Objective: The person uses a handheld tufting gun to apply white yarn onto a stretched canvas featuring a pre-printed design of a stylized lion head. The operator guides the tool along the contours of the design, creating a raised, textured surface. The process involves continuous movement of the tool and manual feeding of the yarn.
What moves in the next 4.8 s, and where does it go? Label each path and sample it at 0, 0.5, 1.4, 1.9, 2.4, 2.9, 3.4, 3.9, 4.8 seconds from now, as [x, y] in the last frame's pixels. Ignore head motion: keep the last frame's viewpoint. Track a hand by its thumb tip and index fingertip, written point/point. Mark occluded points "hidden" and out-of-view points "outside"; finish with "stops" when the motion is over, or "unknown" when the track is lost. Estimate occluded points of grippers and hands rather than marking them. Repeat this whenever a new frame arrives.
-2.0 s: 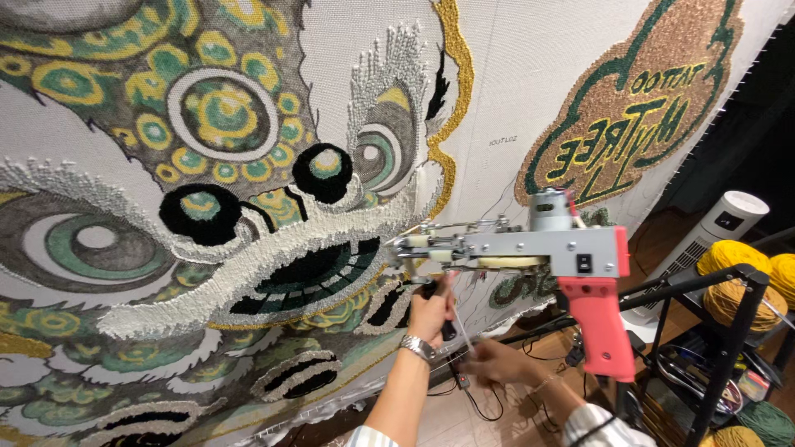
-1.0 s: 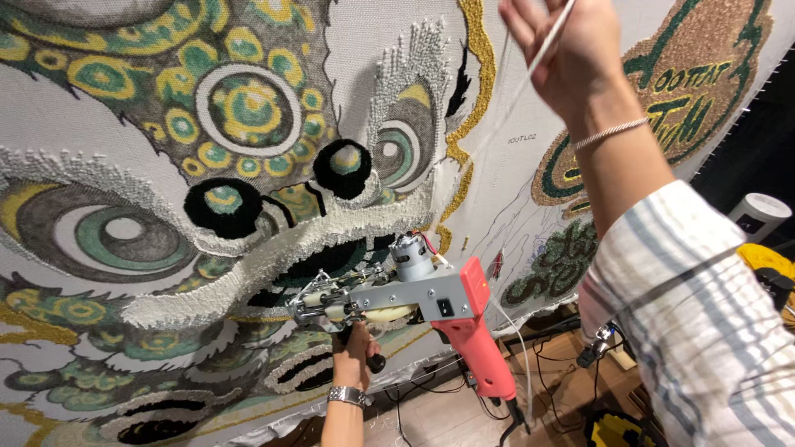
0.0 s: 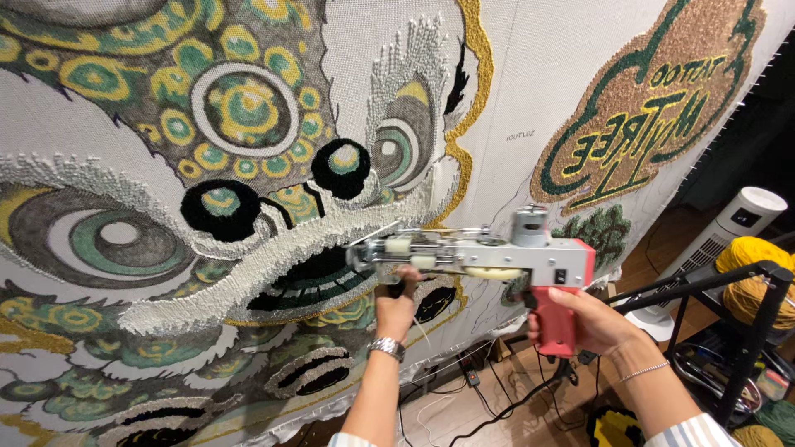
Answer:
pink and silver tufting gun: [499, 258] [550, 268] [545, 277] [540, 274] [519, 258] [489, 256] [489, 252] [490, 246] [500, 237]
white yarn strand: [422, 333] [428, 339] [437, 348] [433, 348] [441, 311] [434, 309] [436, 301] [448, 268] [433, 250]
left hand: [414, 272]/[418, 274] [462, 271]/[463, 274] [465, 278]/[464, 282] [461, 277]/[456, 283] [453, 258]/[448, 267] [438, 240]/[432, 253] [440, 232]/[432, 248] [439, 226]/[431, 242] [442, 212]/[433, 230]
right hand: [554, 294]/[528, 297] [584, 301]/[567, 307] [560, 309]/[556, 315] [552, 304]/[548, 309] [529, 288]/[530, 290] [491, 286]/[497, 292] [490, 282]/[496, 293] [491, 278]/[496, 286] [497, 266]/[502, 275]

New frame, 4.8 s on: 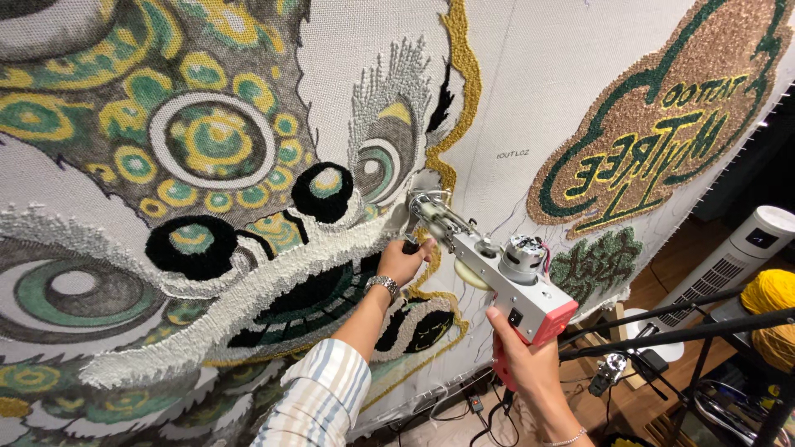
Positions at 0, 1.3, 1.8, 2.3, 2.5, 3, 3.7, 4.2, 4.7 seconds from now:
pink and silver tufting gun: [497, 273] [505, 257] [536, 256] [601, 283] [599, 293] [558, 316] [538, 299] [500, 289] [500, 282]
white yarn strand: [425, 283] hidden [463, 317] [496, 337] [493, 348] [460, 372] [453, 357] [444, 335] [459, 318]
left hand: [434, 242]/[426, 260] [439, 222]/[431, 242] [465, 241]/[458, 233] [499, 265]/[498, 270] [498, 273]/[497, 274] [472, 310]/[474, 315] [456, 302]/[459, 304] [448, 274]/[443, 279] [444, 261]/[440, 262]
right hand: [493, 313]/[500, 321] [502, 297]/[507, 310] [545, 308]/[539, 307] [632, 348]/[621, 340] [626, 361]/[611, 350] [578, 367]/[558, 369] [552, 342]/[533, 349] [504, 327]/[508, 337] [503, 321]/[508, 332]

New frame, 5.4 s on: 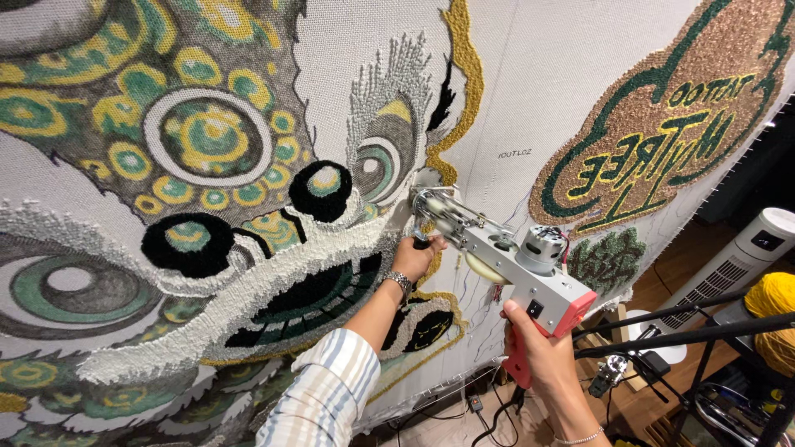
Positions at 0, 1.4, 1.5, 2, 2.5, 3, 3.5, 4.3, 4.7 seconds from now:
pink and silver tufting gun: [507, 263] [546, 253] [561, 257] [632, 286] [580, 313] [558, 308] [537, 293] [489, 292] [494, 284]
white yarn strand: [457, 279] [460, 310] [468, 316] [484, 348] [468, 373] [445, 384] [446, 362] [442, 328] [475, 307]
left hand: [443, 239]/[441, 243] [465, 238]/[463, 225] [471, 245]/[473, 236] [510, 269]/[508, 272] [479, 303]/[485, 306] [469, 309]/[471, 312] [458, 296]/[459, 299] [438, 265]/[436, 271] [441, 256]/[437, 263]
right hand: [510, 305]/[512, 315] [560, 307]/[553, 302] [578, 313]/[565, 306] [658, 353]/[616, 338] [601, 366]/[583, 366] [575, 355]/[558, 362] [550, 335]/[541, 335] [492, 327]/[499, 339] [499, 321]/[506, 327]

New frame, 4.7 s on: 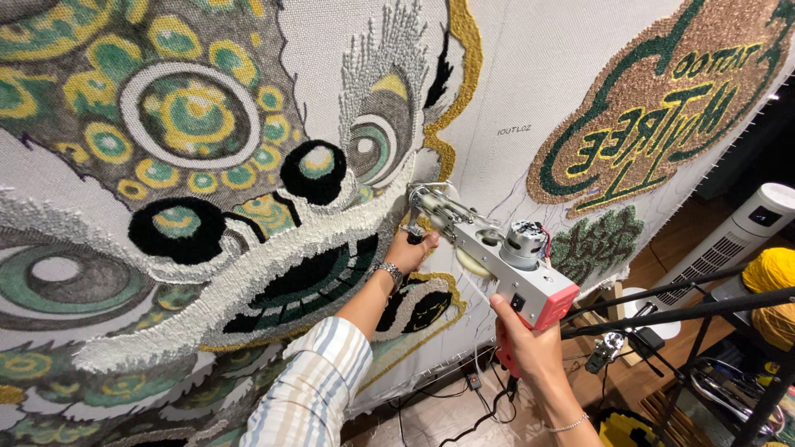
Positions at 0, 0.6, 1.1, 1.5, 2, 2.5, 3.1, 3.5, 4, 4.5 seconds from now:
pink and silver tufting gun: [492, 262] [498, 254] [504, 242] [514, 229] [526, 225] [594, 241] [612, 279] [568, 293] [558, 285] [552, 285]
white yarn strand: [472, 286] [463, 301] [462, 305] [496, 300] [467, 300] [485, 307] [501, 336] [468, 354] [463, 349] [450, 350]
left hand: [437, 235]/[433, 242] [438, 226]/[437, 234] [439, 216]/[436, 226] [443, 203]/[442, 209] [451, 199]/[449, 205] [498, 230]/[494, 223] [508, 263]/[504, 260] [477, 287]/[480, 289] [470, 286]/[469, 288] [463, 281]/[463, 286]
right hand: [496, 300]/[503, 305] [502, 293]/[508, 302] [508, 284]/[511, 296] [516, 273]/[523, 282] [528, 271]/[530, 275] [617, 296]/[599, 290] [635, 340]/[618, 335] [591, 343]/[572, 347] [574, 331]/[552, 335] [567, 326]/[552, 328]

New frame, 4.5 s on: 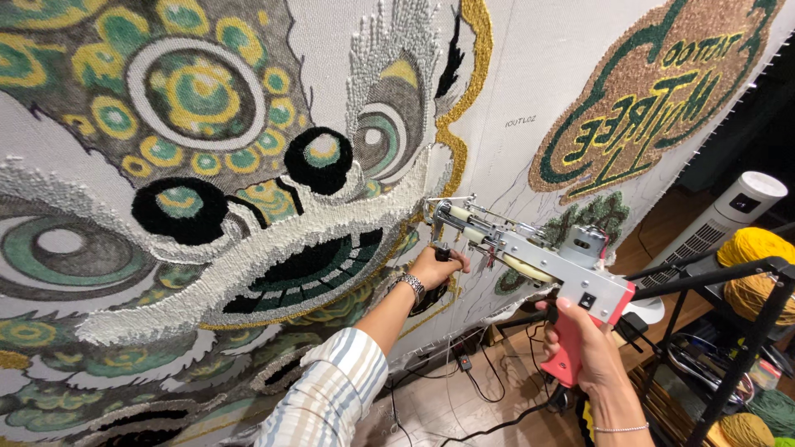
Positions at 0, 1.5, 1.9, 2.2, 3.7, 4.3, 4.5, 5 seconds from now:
pink and silver tufting gun: [548, 264] [523, 265] [503, 258] [495, 259] [504, 240] [512, 229] [514, 224] [520, 216]
white yarn strand: [448, 329] [446, 319] [442, 308] [442, 310] [458, 287] [486, 252] [489, 272] [484, 250]
left hand: [462, 263]/[462, 268] [451, 253]/[451, 257] [444, 248]/[440, 253] [442, 246]/[435, 250] [441, 215]/[439, 221] [443, 205]/[440, 211] [443, 201]/[442, 205] [446, 191]/[444, 199]
right hand: [563, 302]/[548, 305] [531, 300]/[524, 303] [505, 290]/[505, 297] [499, 290]/[500, 296] [506, 275]/[502, 285] [513, 264]/[510, 273] [516, 261]/[510, 271] [521, 251]/[516, 266]

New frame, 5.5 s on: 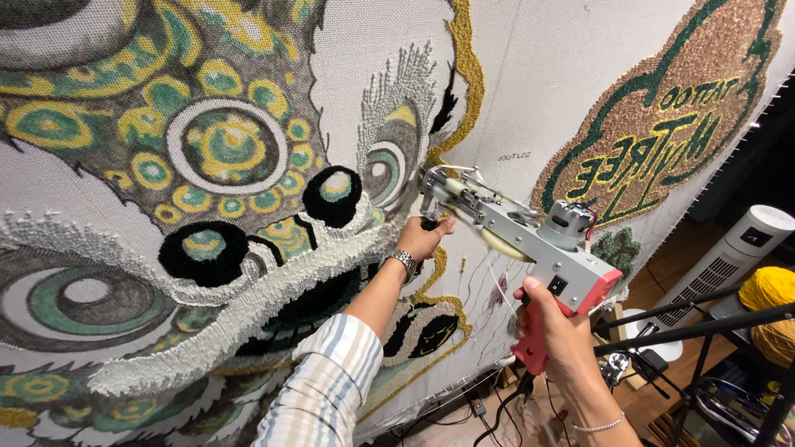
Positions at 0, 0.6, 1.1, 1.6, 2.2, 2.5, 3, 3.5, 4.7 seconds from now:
pink and silver tufting gun: [529, 245] [587, 259] [620, 290] [570, 307] [553, 295] [528, 290] [506, 287] [512, 273] [531, 248]
white yarn strand: [496, 279] [470, 311] [502, 341] [463, 373] [459, 364] [457, 344] [461, 329] [478, 317] [486, 293]
left hand: [450, 222]/[450, 228] [495, 240]/[492, 242] [517, 267]/[512, 267] [480, 306]/[476, 311] [467, 300]/[466, 302] [462, 281]/[460, 285] [449, 265]/[447, 274] [451, 251]/[449, 261] [457, 226]/[458, 234]
right hand: [529, 284]/[521, 298] [608, 311]/[587, 308] [644, 346]/[629, 340] [589, 350]/[568, 354] [568, 333]/[555, 338] [537, 328]/[542, 328] [513, 321]/[515, 330] [519, 307]/[522, 317] [538, 288]/[539, 297]

